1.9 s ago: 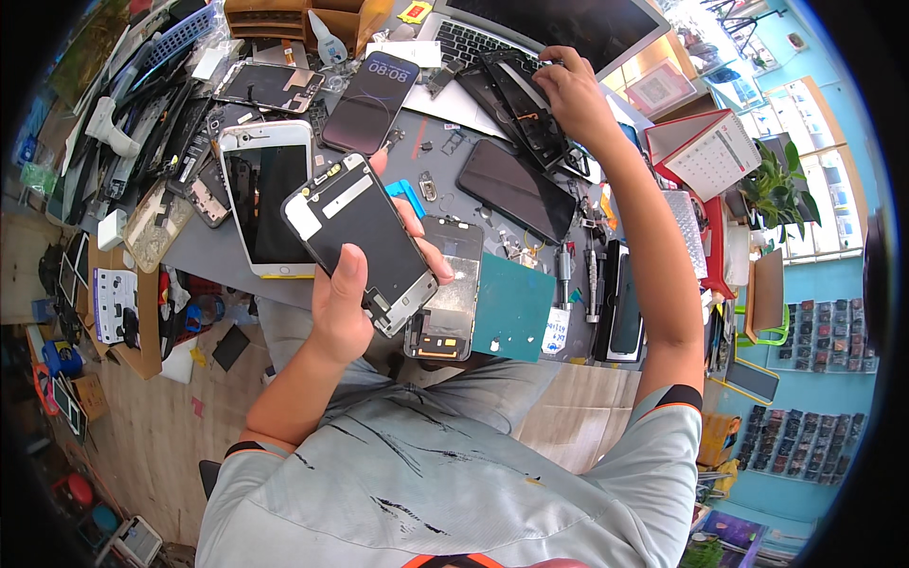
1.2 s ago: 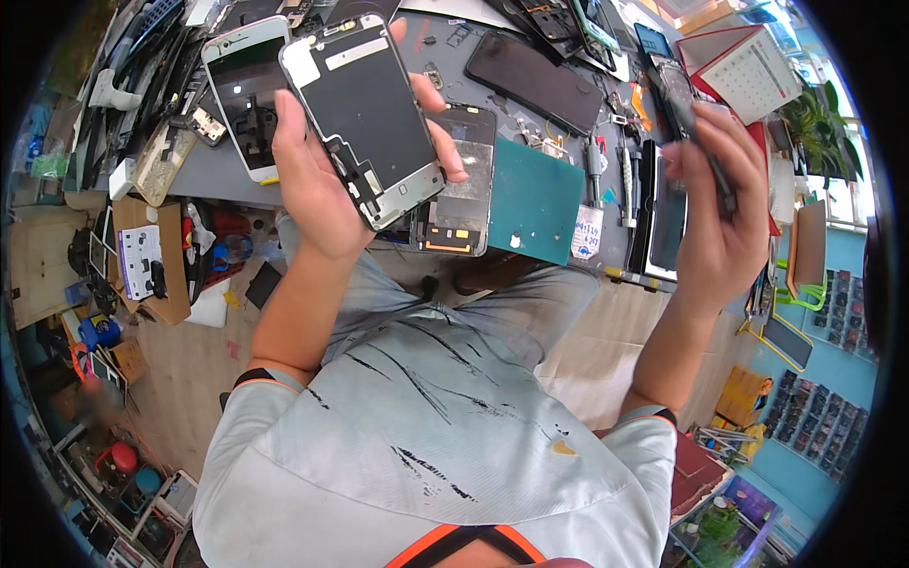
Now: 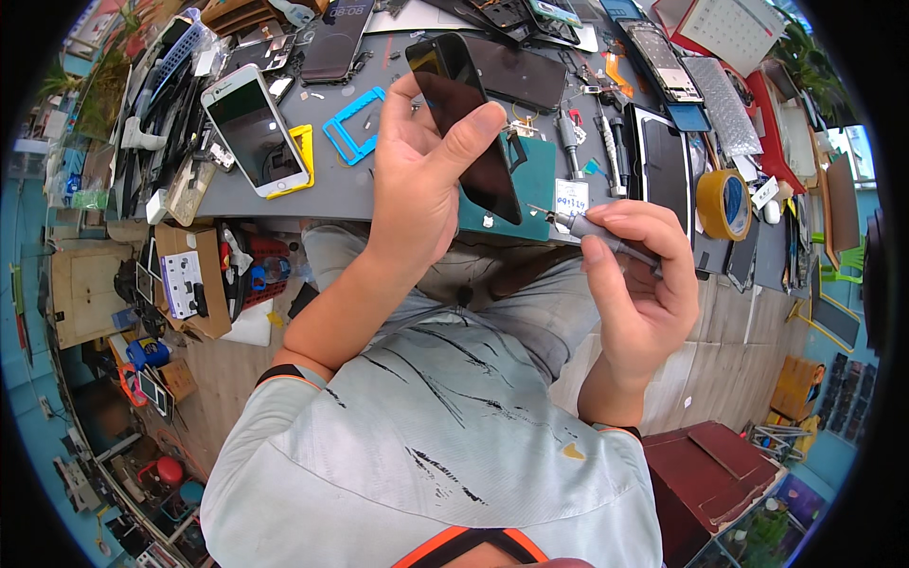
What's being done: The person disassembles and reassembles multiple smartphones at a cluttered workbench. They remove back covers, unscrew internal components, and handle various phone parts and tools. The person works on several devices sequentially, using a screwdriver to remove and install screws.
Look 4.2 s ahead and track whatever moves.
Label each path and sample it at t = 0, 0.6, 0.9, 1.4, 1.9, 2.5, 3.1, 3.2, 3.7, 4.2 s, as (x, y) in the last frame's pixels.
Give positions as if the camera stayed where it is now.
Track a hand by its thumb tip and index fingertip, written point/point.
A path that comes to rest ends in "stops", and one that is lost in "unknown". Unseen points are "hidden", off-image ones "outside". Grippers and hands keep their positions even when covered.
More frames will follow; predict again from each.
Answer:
black phone screen assembly: (463, 128) (457, 123) (480, 123) (490, 108) (496, 127) (495, 126) (503, 126) stops
gray precision screwdriver: (602, 236) (597, 232) (593, 228) (597, 212) (608, 244) (606, 244) (599, 243) (598, 242) (602, 237) (588, 236)
left hand: (474, 106)/(454, 76) (479, 107)/(447, 68) (470, 99)/(459, 59) (481, 82)/(468, 41) (558, 137)/(494, 61) (560, 136)/(493, 65) (564, 135)/(501, 79) stops
right hand: (585, 248)/(614, 220) (580, 237)/(603, 211) (585, 219)/(598, 203) (579, 212)/(584, 193) (593, 244)/(607, 228) (589, 245)/(605, 228) (586, 234)/(602, 219) (585, 235)/(600, 220) (588, 235)/(604, 220) (585, 245)/(593, 227)

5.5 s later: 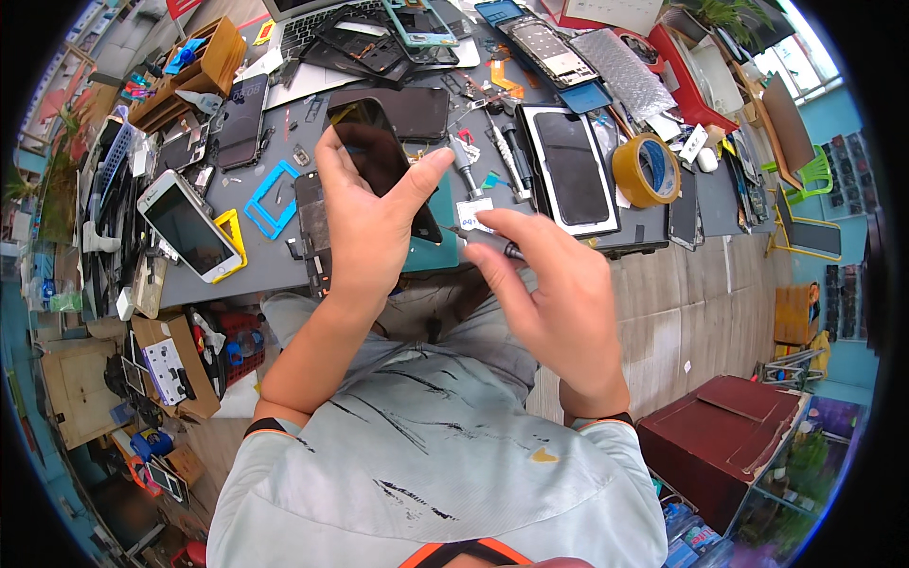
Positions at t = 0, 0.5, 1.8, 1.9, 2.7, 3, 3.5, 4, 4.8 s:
black phone screen assembly: (385, 166) (383, 162) (373, 218) (374, 218) (348, 21) (348, 21) (373, 86) (401, 162) (407, 159)
gray precision screwdriver: (497, 244) (500, 239) (499, 199) (498, 199) (470, 208) (469, 210) (522, 187) (512, 185) (498, 200)
left hand: (443, 154)/(379, 130) (437, 149)/(377, 121) (389, 198)/(395, 134) (390, 200)/(394, 136) outside outside/(365, 1) (418, 47)/(407, 47) (420, 120)/(416, 98) (423, 118)/(418, 93)
right hand: (470, 263)/(490, 216) (483, 248)/(494, 211) (484, 206)/(496, 171) (484, 207)/(496, 173) (461, 216)/(466, 186) (461, 218)/(466, 185) (508, 196)/(517, 167) (498, 195)/(508, 169) (482, 211)/(496, 184)

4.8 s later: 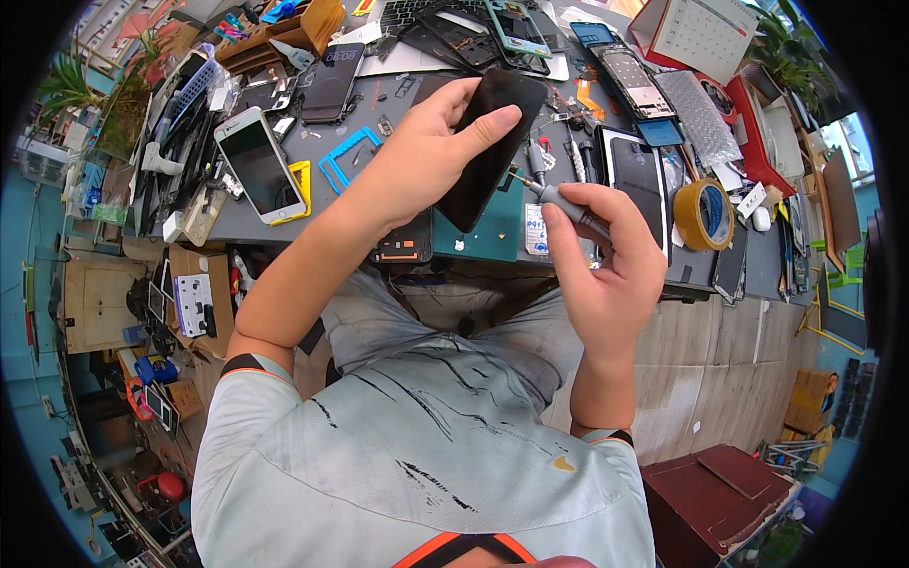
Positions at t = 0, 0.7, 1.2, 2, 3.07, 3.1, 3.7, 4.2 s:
black phone screen assembly: (490, 151) (498, 149) (485, 148) (487, 149) (448, 159) (449, 160) (443, 131) (442, 17)
left hand: (514, 115)/(510, 92) (521, 122)/(507, 93) (504, 115)/(496, 92) (508, 113)/(502, 96) (483, 126)/(511, 114) (485, 130)/(511, 115) (487, 104)/(491, 89) outside
right hand: (552, 213)/(570, 190) (553, 204)/(568, 188) (539, 204)/(561, 171) (551, 209)/(570, 172) (559, 207)/(577, 180) (559, 207)/(577, 180) (555, 205)/(573, 182) (539, 210)/(552, 192)

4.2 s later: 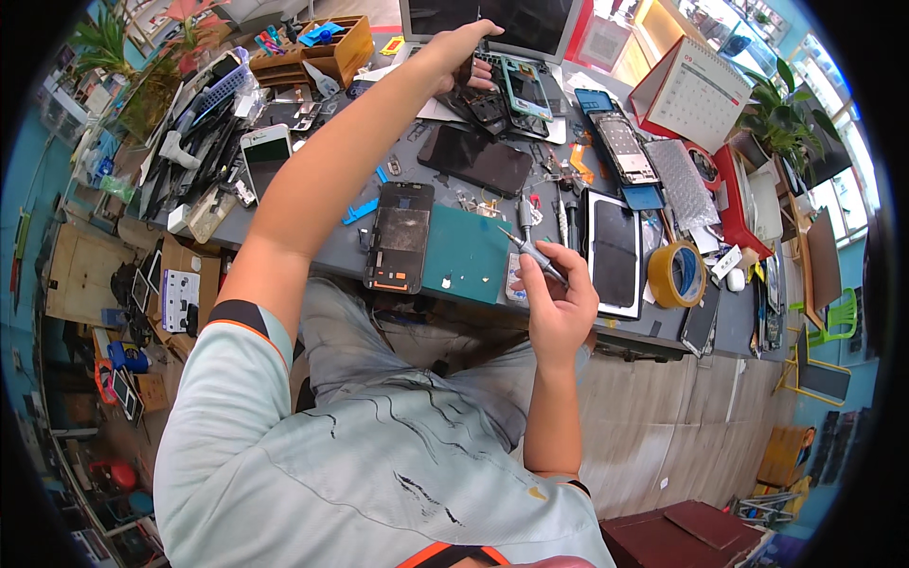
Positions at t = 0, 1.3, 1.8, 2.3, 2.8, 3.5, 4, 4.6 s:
black phone screen assembly: (463, 71) (457, 218) (460, 221) (462, 220) (468, 220) (458, 216) stops
gray precision screwdriver: (537, 257) (571, 261) (547, 258) (546, 259) (543, 260) (546, 254) stops
left hand: (502, 33)/(481, 52) (489, 237)/(473, 171) (492, 241)/(478, 174) (491, 241)/(478, 177) (492, 239)/(473, 173) (484, 230)/(467, 167) (490, 228)/(480, 174) (493, 227)/(481, 176)
right hand: (524, 261)/(538, 247) (552, 265)/(573, 243) (534, 267)/(552, 245) (535, 264)/(554, 245) (533, 259)/(550, 243) (526, 263)/(554, 231) (530, 259)/(556, 232) (539, 262)/(564, 233)

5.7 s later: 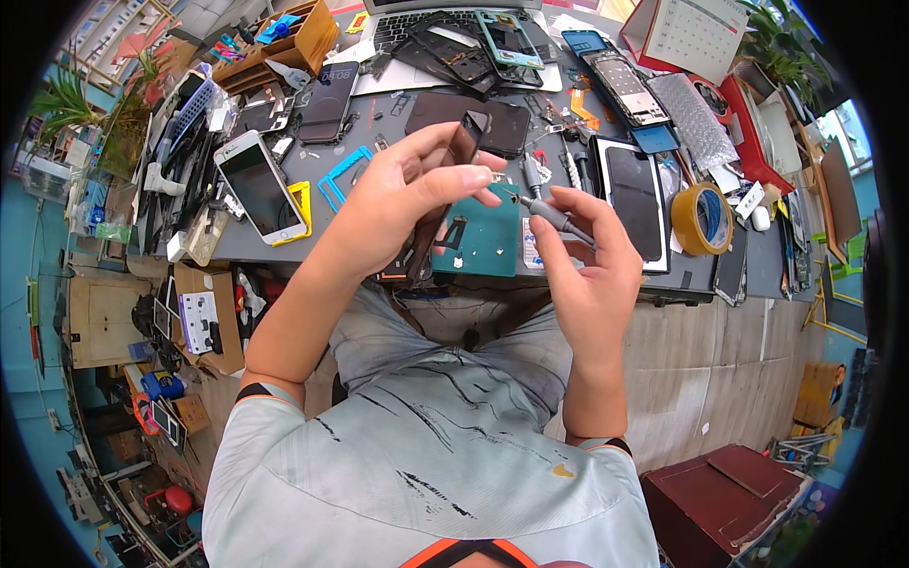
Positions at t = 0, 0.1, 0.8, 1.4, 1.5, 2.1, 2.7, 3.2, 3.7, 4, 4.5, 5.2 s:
black phone screen assembly: (445, 196) (450, 205) (446, 153) (447, 25) (441, 22) (425, 21) (408, 108) (429, 258) (422, 297) (424, 319) (416, 340) (420, 341)
gray precision screwdriver: (555, 217) (552, 219) (532, 216) (541, 220) (537, 220) (521, 216) (493, 213) (519, 231) (540, 210) (603, 241) (548, 301) (548, 301)
left hand: (473, 170)/(486, 135) (482, 184)/(490, 143) (481, 120)/(480, 121) outside/(465, 14) outside/(458, 14) outside/(447, 9) (400, 38)/(465, 73) (389, 218)/(494, 221) (372, 325)/(489, 262) (383, 334)/(512, 289) (385, 332)/(512, 328) (400, 329)/(507, 334)
right hand: (542, 222)/(557, 194) (537, 225)/(553, 195) (524, 227)/(537, 201) (529, 229)/(543, 204) (526, 231)/(540, 204) (513, 227)/(525, 205) (489, 223)/(500, 206) (498, 220)/(508, 197) (528, 212)/(539, 192) (585, 265)/(610, 222) (571, 332)/(563, 296) (559, 321)/(549, 287)

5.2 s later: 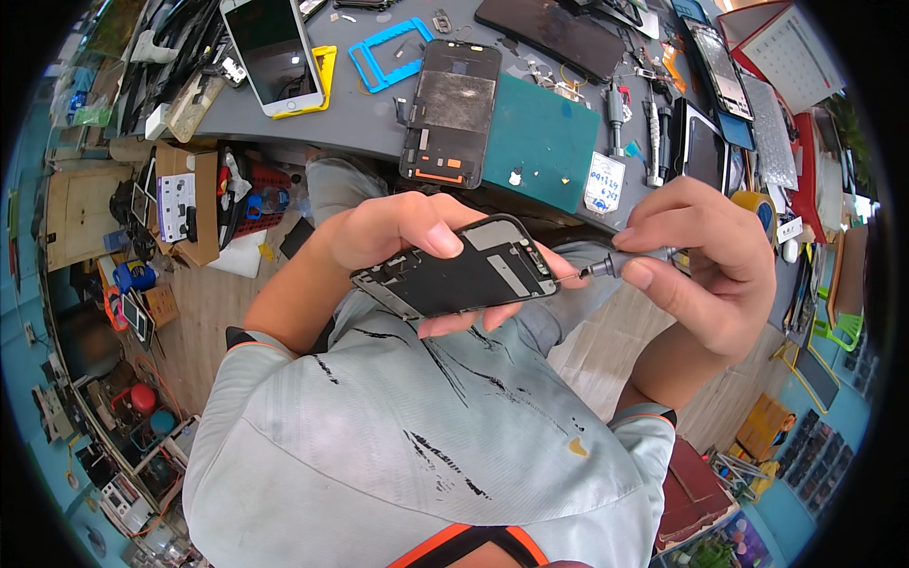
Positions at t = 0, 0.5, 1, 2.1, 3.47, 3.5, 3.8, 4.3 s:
gray precision screwdriver: (631, 261) (633, 272) (634, 266) (624, 285) (630, 263) (630, 261) (631, 252) (634, 246)
left hand: (448, 252)/(553, 278) (452, 252)/(559, 286) (452, 248)/(548, 285) (438, 263)/(541, 297) (454, 236)/(550, 284) (452, 237)/(550, 284) (458, 229)/(550, 276) (461, 214)/(560, 263)
right hand: (636, 288)/(638, 246) (620, 301)/(629, 251) (617, 296)/(625, 244) (601, 317)/(616, 266) (622, 293)/(627, 242) (624, 293)/(629, 242) (620, 296)/(629, 232) (627, 285)/(632, 231)

